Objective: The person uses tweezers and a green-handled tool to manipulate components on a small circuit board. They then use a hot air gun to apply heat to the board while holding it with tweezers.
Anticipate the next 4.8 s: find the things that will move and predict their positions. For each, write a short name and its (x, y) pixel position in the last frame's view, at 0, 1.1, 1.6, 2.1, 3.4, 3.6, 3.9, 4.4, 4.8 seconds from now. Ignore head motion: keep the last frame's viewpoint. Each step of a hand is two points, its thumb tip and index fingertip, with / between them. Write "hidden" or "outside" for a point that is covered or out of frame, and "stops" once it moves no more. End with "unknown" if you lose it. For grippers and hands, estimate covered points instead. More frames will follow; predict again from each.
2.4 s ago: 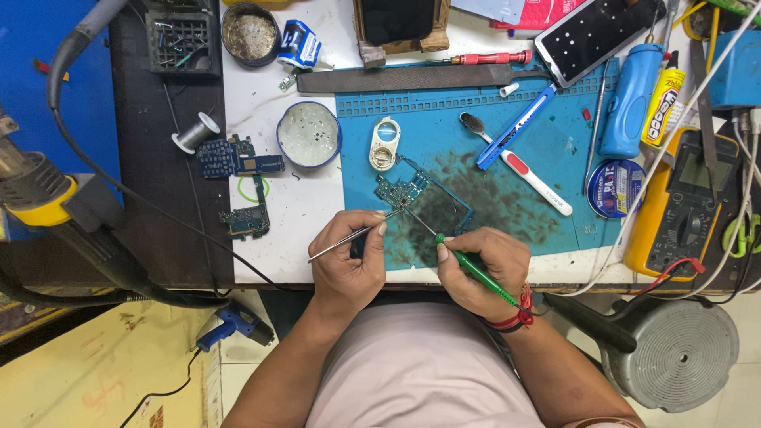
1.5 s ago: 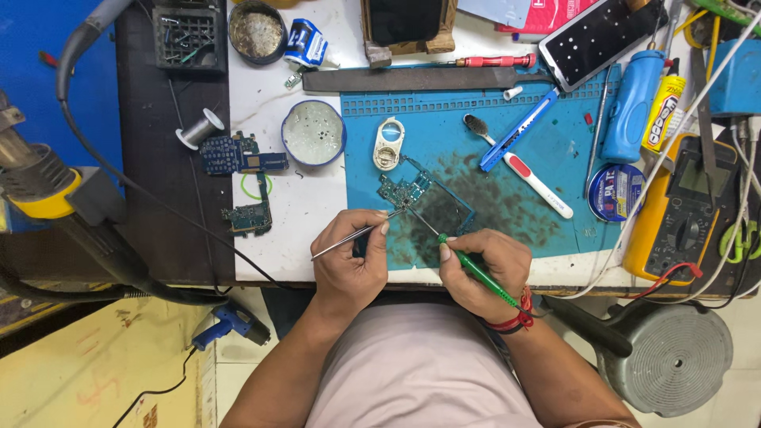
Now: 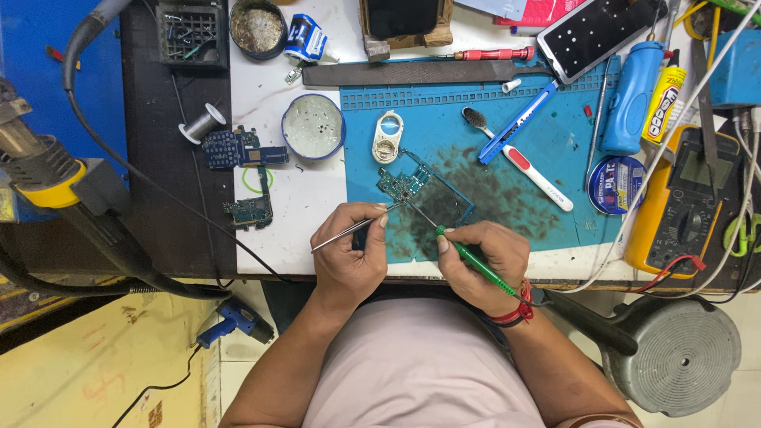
metal tweezers: (356, 227) (352, 228) (354, 228) (353, 229) (388, 258) (388, 258) (389, 259) (389, 264) (381, 269)
green-handled soldering iron: (467, 256) (476, 274) (482, 283) (479, 288) (496, 250) (498, 251) (503, 254) (512, 277) outside
left hand: (382, 215)/(378, 213) (383, 218)/(379, 212) (383, 215)/(376, 208) (381, 214)/(376, 205) (412, 242)/(407, 236) (415, 241)/(408, 237) (416, 243)/(410, 239) (418, 247)/(409, 242) (421, 254)/(406, 246)
right hand: (444, 238)/(451, 236) (454, 242)/(462, 239) (461, 251)/(468, 250) (456, 267)/(455, 256) (472, 241)/(481, 241) (474, 240)/(487, 242) (476, 241)/(495, 242) (489, 255)/(508, 251) outside

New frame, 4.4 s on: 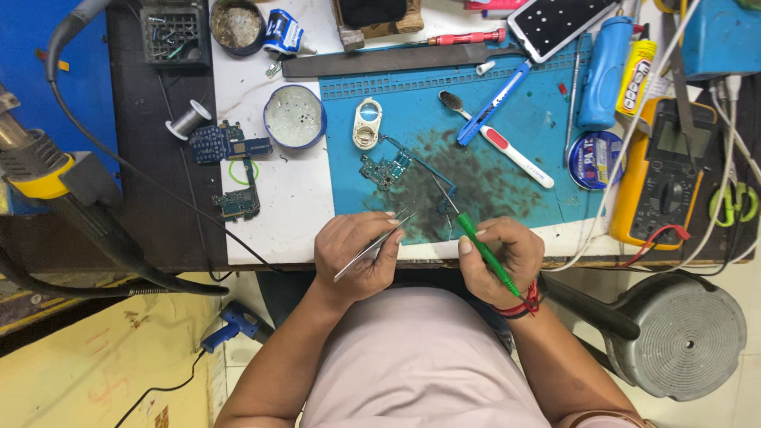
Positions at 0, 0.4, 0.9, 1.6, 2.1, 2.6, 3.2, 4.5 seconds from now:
metal tweezers: (372, 247) (364, 253) (368, 253) (367, 254) (381, 265) (457, 271) (459, 226) (470, 245)
green-handled soldering iron: (480, 245) outside outside outside outside hidden hidden hidden
small teal circuit board with a long thin arm: (389, 170) (389, 170) (389, 170) (389, 170) (389, 170) (389, 170) (389, 170) (386, 186)
left hand: (400, 231)/(390, 225) (403, 237)/(388, 230) (405, 237)/(392, 231) (402, 238)/(387, 233) (413, 252)/(400, 242) (442, 306)/(424, 251) (381, 215)/(354, 180) (382, 220)/(360, 186)
right hand: (471, 238)/(488, 232) outside outside outside (454, 249)/(456, 231) (430, 257)/(436, 232) (442, 228)/(451, 190) (440, 241)/(441, 227)

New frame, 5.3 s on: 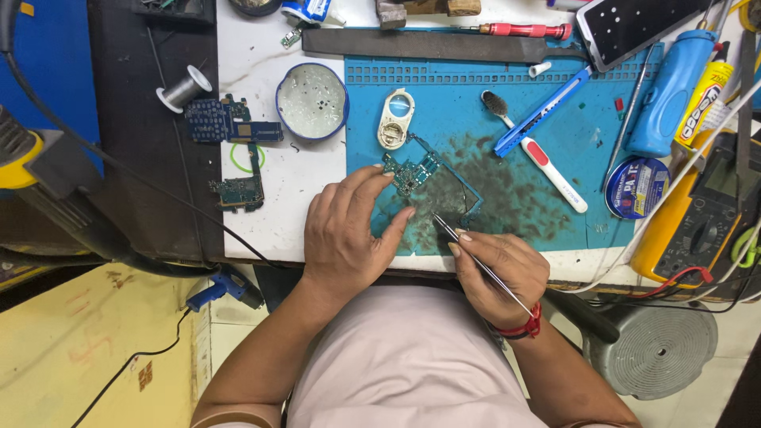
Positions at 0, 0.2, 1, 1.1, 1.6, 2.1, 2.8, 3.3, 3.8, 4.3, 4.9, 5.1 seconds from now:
metal tweezers: (483, 264) (484, 267) (541, 245) (542, 246) (525, 249) (490, 238) (479, 231) (479, 232) (490, 226) (506, 217) (499, 234) (462, 258)
small teal circuit board with a long thin arm: (414, 174) (414, 174) (433, 183) (431, 195) (420, 192) (423, 194) (420, 190) (419, 191) (421, 192) (422, 191) (443, 196) (443, 196)
black hot air gun with yellow collar: (14, 168) (14, 168) (14, 168) (14, 168) (14, 168) (14, 168) (14, 168) (14, 168) (14, 168) (14, 168) outside outside
left hand: (407, 215)/(386, 178) (407, 214)/(386, 178) (412, 200)/(410, 168) (399, 203)/(417, 171) (421, 223)/(402, 168) (423, 227)/(407, 181) (420, 226)/(405, 181) (420, 226)/(405, 181) (421, 226)/(406, 179) (407, 225)/(393, 197) (93, 232)/(60, 223) (81, 220)/(67, 206)
right hand: (457, 246)/(463, 237) (458, 245)/(464, 237) (513, 222)/(521, 214) (513, 222)/(521, 213) (494, 227)/(504, 220) (462, 221)/(468, 209) (450, 216)/(455, 202) (450, 216)/(455, 201) (464, 212)/(472, 198) (485, 206)/(492, 189) (479, 223)/(476, 205) (441, 255)/(441, 245)

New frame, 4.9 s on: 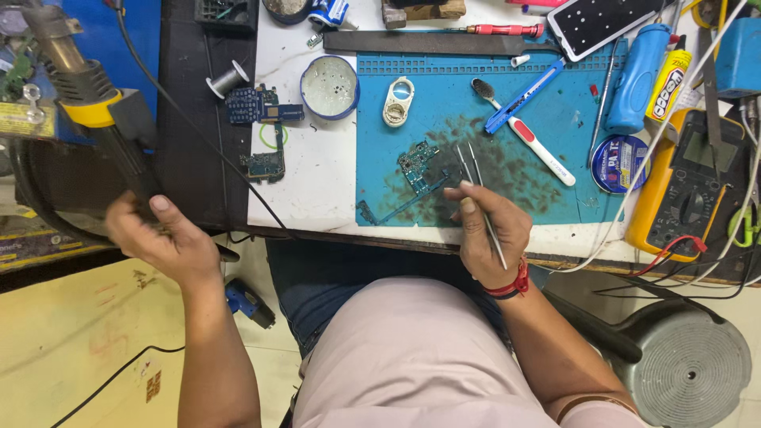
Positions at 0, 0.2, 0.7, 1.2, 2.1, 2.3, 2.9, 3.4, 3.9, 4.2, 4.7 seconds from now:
metal tweezers: (482, 207) (450, 225) (389, 276) (389, 212) (489, 195) (484, 185) (499, 205) (516, 198) (507, 203) (508, 206) (502, 210)
black hot air gun with yellow collar: (94, 111) (88, 98) (289, 128) (426, 163) (339, 161) (403, 128) (409, 146) (412, 124) (402, 124) (402, 128) (404, 132)
left hand: (158, 198)/(133, 193) (149, 191)/(138, 185) (264, 232)/(242, 212) (389, 318)/(374, 307) (271, 196)/(258, 174) (376, 72)/(362, 75) (461, 103)/(423, 116) (439, 35)/(413, 62) (419, 36)/(397, 65) (424, 37)/(402, 66) (428, 41)/(406, 67)
right hand: (465, 199)/(461, 183) (434, 225)/(432, 211) (386, 288)/(377, 285) (382, 231)/(370, 212) (440, 213)/(476, 179) (431, 205)/(472, 166) (483, 195)/(499, 166) (497, 198)/(508, 177) (487, 202)/(495, 184) (487, 204)/(495, 191) (481, 204)/(487, 195)

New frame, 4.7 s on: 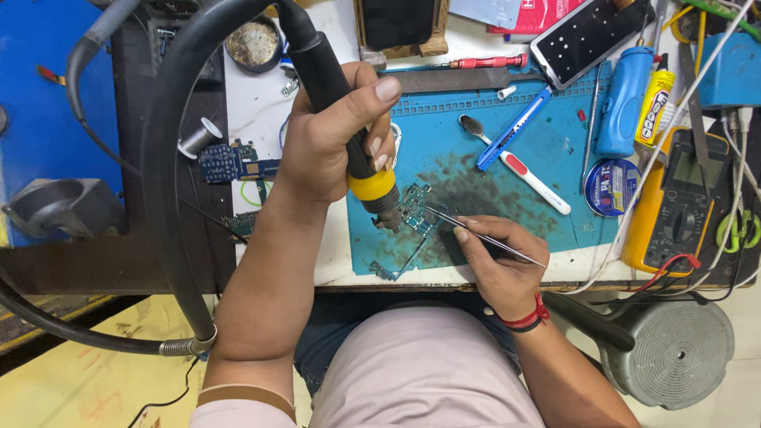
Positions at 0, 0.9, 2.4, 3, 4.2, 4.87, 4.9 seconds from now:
black hot air gun with yellow collar: (372, 184) (374, 184) (384, 168) (385, 168) (400, 182) stops
left hand: (388, 89)/(366, 116) (389, 90)/(368, 120) (380, 76)/(369, 107) (384, 76)/(374, 108) (404, 106)/(389, 136) (411, 112)/(388, 142) (412, 113)/(389, 143)

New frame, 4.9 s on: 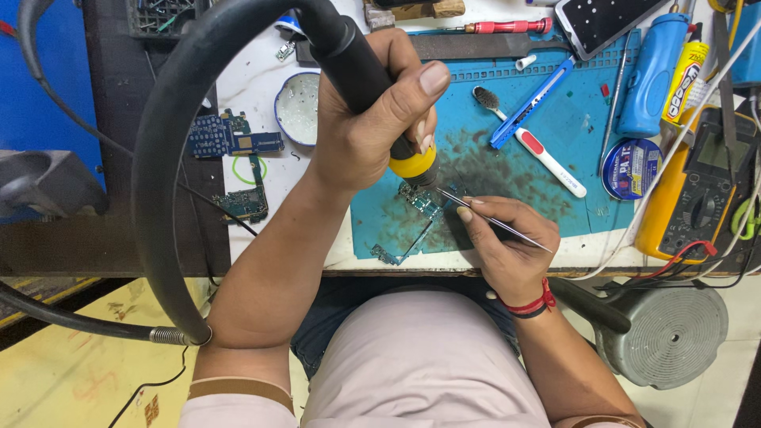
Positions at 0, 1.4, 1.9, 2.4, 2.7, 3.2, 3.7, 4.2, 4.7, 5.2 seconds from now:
black hot air gun with yellow collar: (413, 160) (400, 148) stops
left hand: (434, 77)/(403, 114) (415, 48)/(391, 90) stops

